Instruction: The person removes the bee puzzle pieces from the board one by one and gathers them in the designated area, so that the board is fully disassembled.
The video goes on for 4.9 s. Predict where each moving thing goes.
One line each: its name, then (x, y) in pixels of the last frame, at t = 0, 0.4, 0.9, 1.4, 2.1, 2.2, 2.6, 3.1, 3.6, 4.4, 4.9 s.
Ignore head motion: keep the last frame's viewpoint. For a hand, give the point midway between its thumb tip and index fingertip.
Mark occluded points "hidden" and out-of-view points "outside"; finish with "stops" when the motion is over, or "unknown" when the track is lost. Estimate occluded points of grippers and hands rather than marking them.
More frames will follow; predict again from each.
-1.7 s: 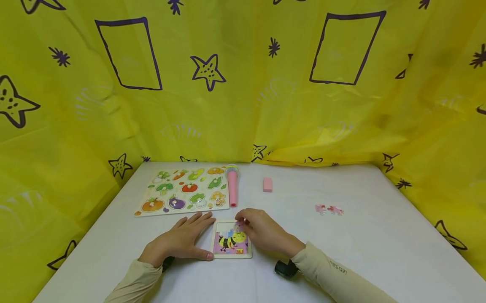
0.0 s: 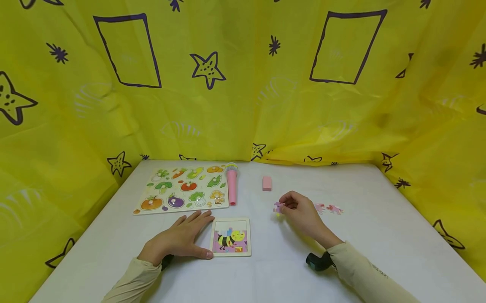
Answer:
pink puzzle piece with yellow patch: (279, 206) (309, 200) (348, 202) (352, 207) (350, 209) stops
right hand: (285, 206) (314, 200) (352, 200) (355, 204) (352, 206) (352, 206) (353, 205) (355, 207) (356, 208) (356, 209) (356, 203)

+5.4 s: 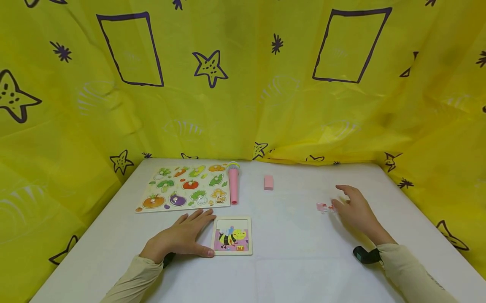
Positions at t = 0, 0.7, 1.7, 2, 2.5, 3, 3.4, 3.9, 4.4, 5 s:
right hand: (338, 194) (278, 200) (228, 226) (226, 229) (224, 236) (222, 237) (221, 238) (222, 237) (223, 233) (225, 232)

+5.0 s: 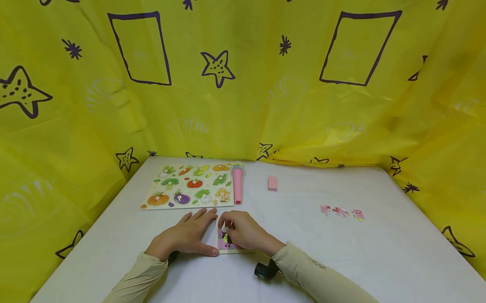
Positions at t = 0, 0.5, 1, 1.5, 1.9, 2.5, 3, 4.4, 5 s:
pink puzzle piece with bee tail: (224, 233) (225, 232) (227, 229) (250, 225) (283, 222) (328, 215) (331, 221) stops
right hand: (228, 231) (229, 230) (232, 227) (255, 221) (288, 221) (334, 215) (337, 216) (335, 222) (336, 223)

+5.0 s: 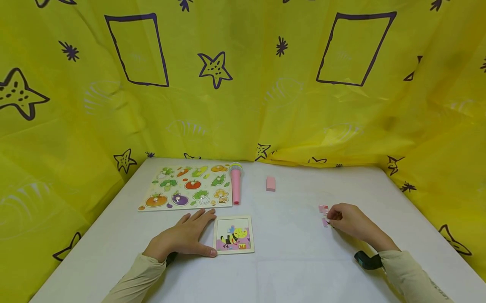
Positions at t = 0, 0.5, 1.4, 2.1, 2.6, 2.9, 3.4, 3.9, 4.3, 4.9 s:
right hand: (334, 223) (332, 222) (263, 221) (236, 234) (236, 236) (236, 236) (235, 236) (235, 234) (233, 233) (236, 227)

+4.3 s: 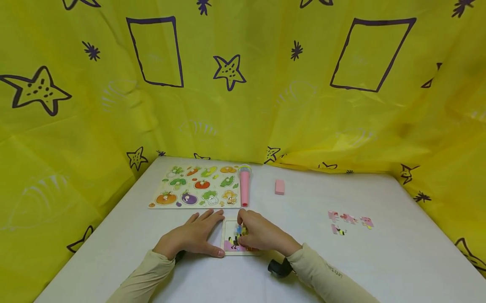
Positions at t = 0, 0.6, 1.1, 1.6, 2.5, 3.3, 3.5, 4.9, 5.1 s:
puzzle piece with blue wing and stripes: (240, 233) (241, 236) (242, 234) (270, 225) (362, 223) (354, 232) stops
right hand: (242, 234) (245, 229) (246, 227) (273, 219) (361, 217) (356, 226) stops

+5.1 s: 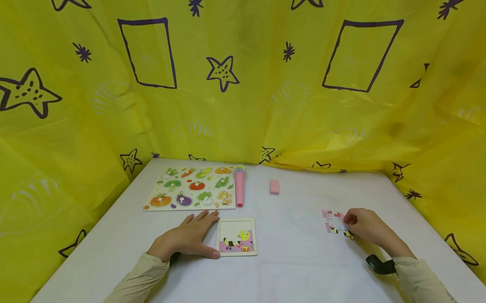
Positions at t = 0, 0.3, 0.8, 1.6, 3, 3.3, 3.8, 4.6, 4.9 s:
right hand: (350, 226) (350, 226) (345, 222) (284, 222) (247, 241) (247, 240) (246, 240) (245, 238) (246, 235)

